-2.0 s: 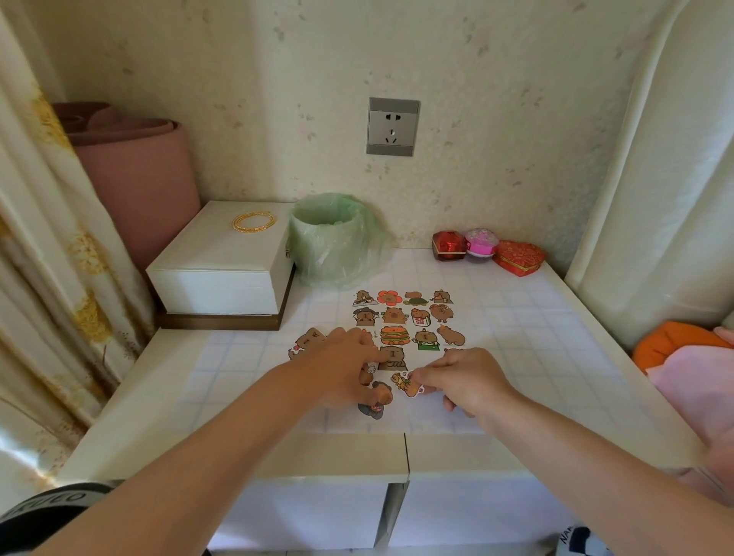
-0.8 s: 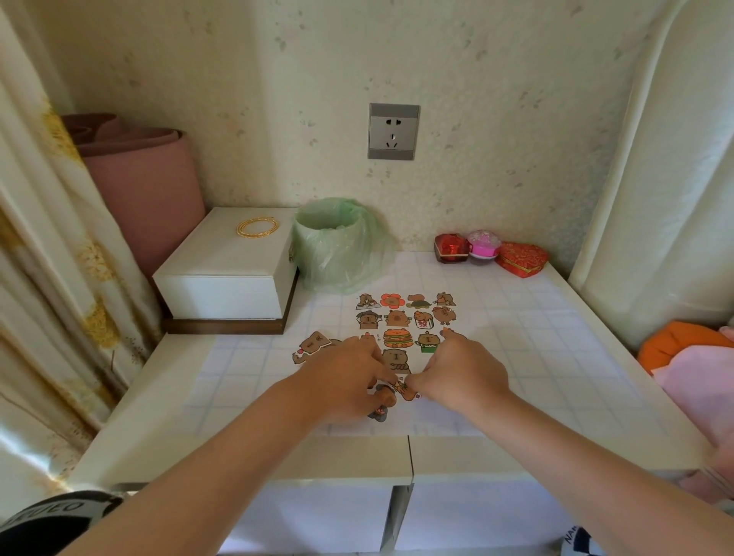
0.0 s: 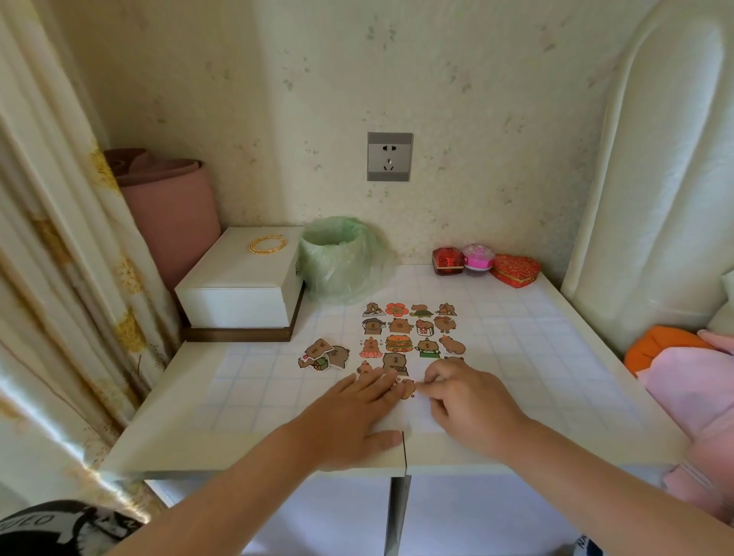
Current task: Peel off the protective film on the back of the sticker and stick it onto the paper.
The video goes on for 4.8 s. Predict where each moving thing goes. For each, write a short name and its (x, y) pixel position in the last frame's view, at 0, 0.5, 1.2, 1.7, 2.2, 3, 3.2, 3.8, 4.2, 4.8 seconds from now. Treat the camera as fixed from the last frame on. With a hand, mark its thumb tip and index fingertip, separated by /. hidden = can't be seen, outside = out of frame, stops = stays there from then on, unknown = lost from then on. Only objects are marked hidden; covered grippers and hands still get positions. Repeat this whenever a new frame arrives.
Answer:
gray-brown capybara sticker: (338, 357) (338, 357) (338, 357) (338, 357) (338, 357) (338, 357) (338, 357) (341, 350) (359, 317) (387, 299)
brown capybara sticker with red topper: (319, 347) (319, 347) (319, 347) (319, 347) (316, 346) (312, 343) (310, 327) (301, 361) (318, 359) (318, 359)
left hand: (401, 431)/(409, 378) (401, 427)/(409, 398) (386, 399)/(382, 396) (391, 404)/(391, 383) (340, 342)/(352, 339) (314, 346)/(310, 340) (315, 331)/(308, 326) (302, 350)/(303, 345) (365, 310)/(363, 305) (393, 286)/(390, 290)
right hand: (437, 402)/(419, 399) (435, 398)/(412, 384) (413, 421)/(399, 373) (412, 423)/(395, 388) (391, 363)/(383, 368) (314, 349)/(308, 336) (308, 334)/(306, 336) (338, 344)/(335, 340) (358, 309)/(364, 308) (401, 290)/(396, 294)

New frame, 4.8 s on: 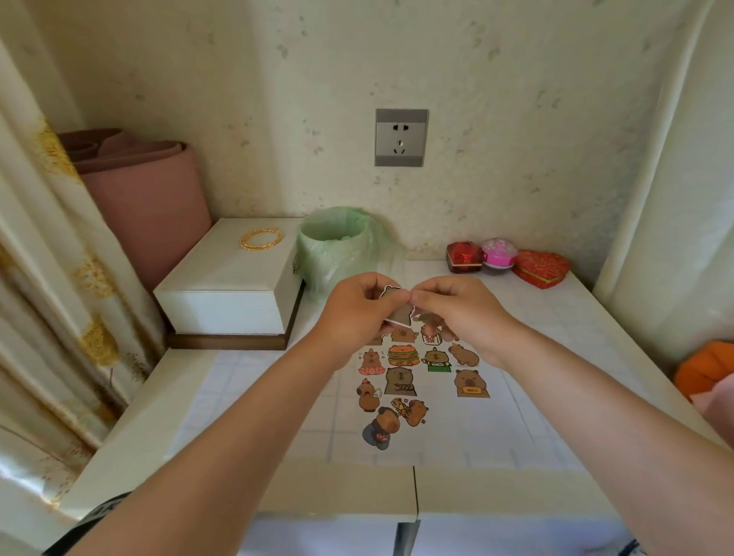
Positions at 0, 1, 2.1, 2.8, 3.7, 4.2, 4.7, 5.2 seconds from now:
gray-brown capybara sticker: (397, 306) (380, 298) (375, 294) (372, 294) (372, 294) (376, 297) stops
left hand: (405, 292)/(400, 297) (384, 287)/(385, 290) (380, 286)/(386, 288) (379, 286)/(383, 286) (380, 288)/(383, 288) (386, 288)/(386, 287) (388, 284)/(393, 289) (386, 291)/(389, 299)
right hand: (413, 296)/(407, 301) (395, 284)/(390, 296) (395, 284)/(389, 301) (397, 283)/(389, 295) (397, 282)/(390, 295) (400, 285)/(387, 298) (400, 282)/(390, 293) (394, 285)/(384, 294)

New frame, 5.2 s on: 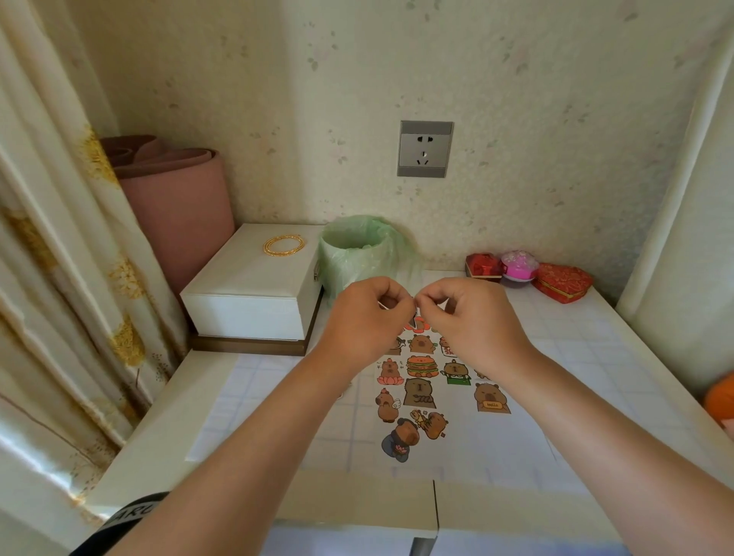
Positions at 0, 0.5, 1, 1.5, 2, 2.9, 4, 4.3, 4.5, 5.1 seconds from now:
gray-brown capybara sticker: (404, 307) (405, 303) (403, 306) (350, 310) hidden hidden (440, 334) (452, 352) (455, 363) (456, 386)
white sticker backing film: hidden hidden hidden (364, 294) (316, 270) (323, 274) hidden hidden hidden hidden
left hand: (410, 302)/(413, 310) (405, 300)/(413, 306) (400, 297)/(410, 304) (349, 297)/(355, 307) (288, 278)/(295, 286) (307, 288)/(316, 300) (428, 323)/(428, 328) (435, 342)/(437, 348) (441, 352)/(442, 359) (442, 378)/(444, 385)
right hand: (419, 296)/(408, 305) (428, 290)/(419, 303) (415, 288)/(409, 296) (375, 287)/(367, 294) (339, 255)/(331, 264) (332, 295)/(328, 278) (456, 324)/(453, 328) (463, 344)/(462, 346) (468, 350)/(471, 338) (465, 369)/(466, 375)

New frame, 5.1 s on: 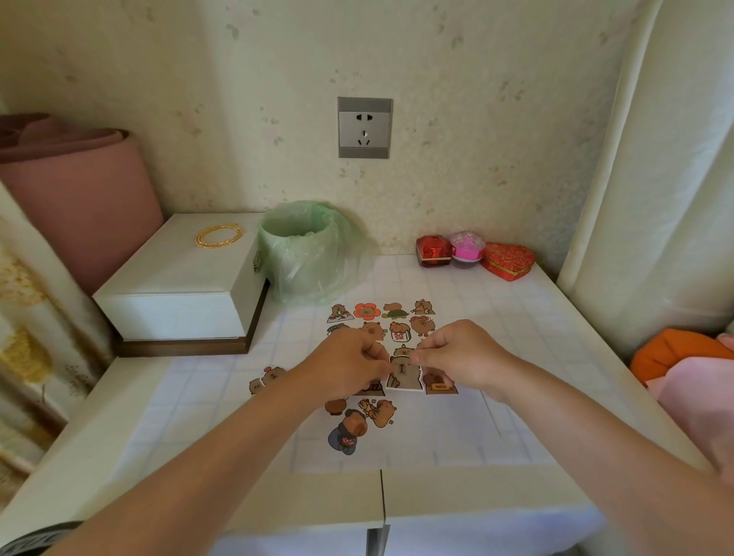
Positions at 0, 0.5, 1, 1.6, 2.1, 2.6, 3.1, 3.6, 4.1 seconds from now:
left hand: (390, 365)/(392, 371) (391, 370)/(392, 373) (392, 372)/(392, 374) (399, 377)/(386, 370) (399, 374)/(399, 363) (395, 374)/(408, 359) (402, 389)/(412, 353) (398, 388)/(407, 349) (391, 390)/(400, 357)
right hand: (412, 354)/(414, 359) (407, 370)/(411, 367) (405, 371)/(408, 368) (405, 373)/(409, 372) (403, 372)/(408, 374) (405, 372)/(413, 356) (427, 367)/(416, 357) (416, 369)/(407, 374) (410, 368)/(411, 372)

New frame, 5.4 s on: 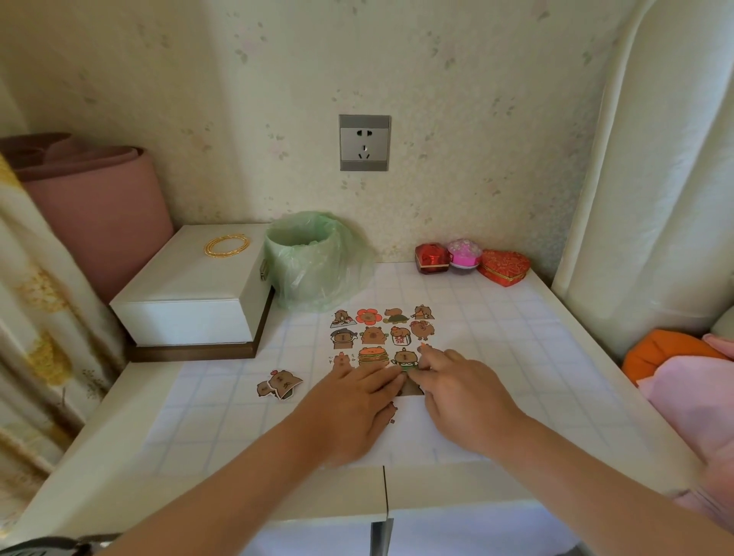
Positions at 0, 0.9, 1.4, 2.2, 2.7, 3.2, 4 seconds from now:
left hand: (390, 408)/(398, 387) (390, 399)/(389, 367) (402, 424)/(404, 387) (401, 417)/(395, 407) (386, 395)/(398, 366) (383, 378)/(387, 384) (257, 368)/(272, 343)
right hand: (437, 397)/(421, 391) (434, 387)/(411, 371) (435, 410)/(414, 396) (438, 406)/(415, 407) (440, 392)/(417, 380) (443, 380)/(420, 377) (304, 376)/(298, 358)

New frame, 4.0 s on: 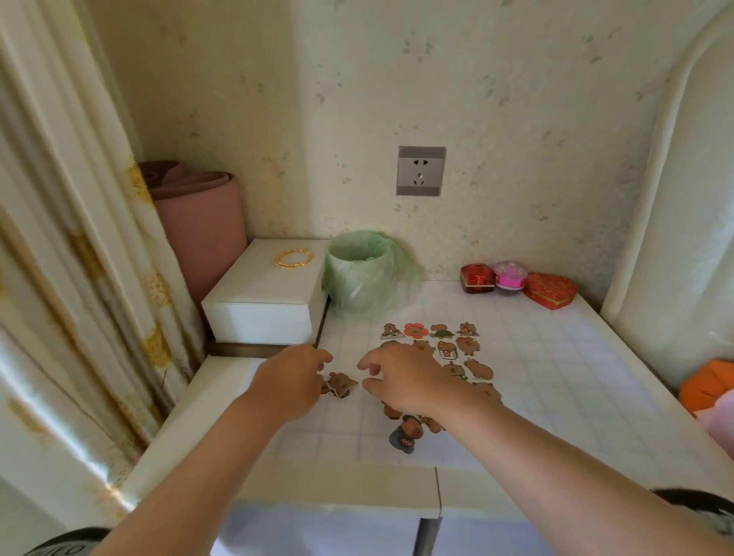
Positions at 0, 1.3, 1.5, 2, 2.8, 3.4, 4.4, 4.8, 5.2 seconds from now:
brown capybara sticker with red topper: (342, 383) (417, 326) (431, 325) (436, 335) (430, 327) (429, 321) (431, 314) stops
left hand: (321, 367)/(333, 346) (415, 314)/(420, 314) (432, 308)/(435, 309) (440, 318)/(442, 322) (432, 311)/(435, 319) (441, 313)/(443, 308) (442, 310)/(445, 309) stops
right hand: (364, 378)/(357, 361) (425, 315)/(422, 319) (446, 313)/(439, 315) (453, 321)/(447, 323) (444, 310)/(437, 321) (448, 316)/(443, 318) (452, 307)/(445, 314) stops

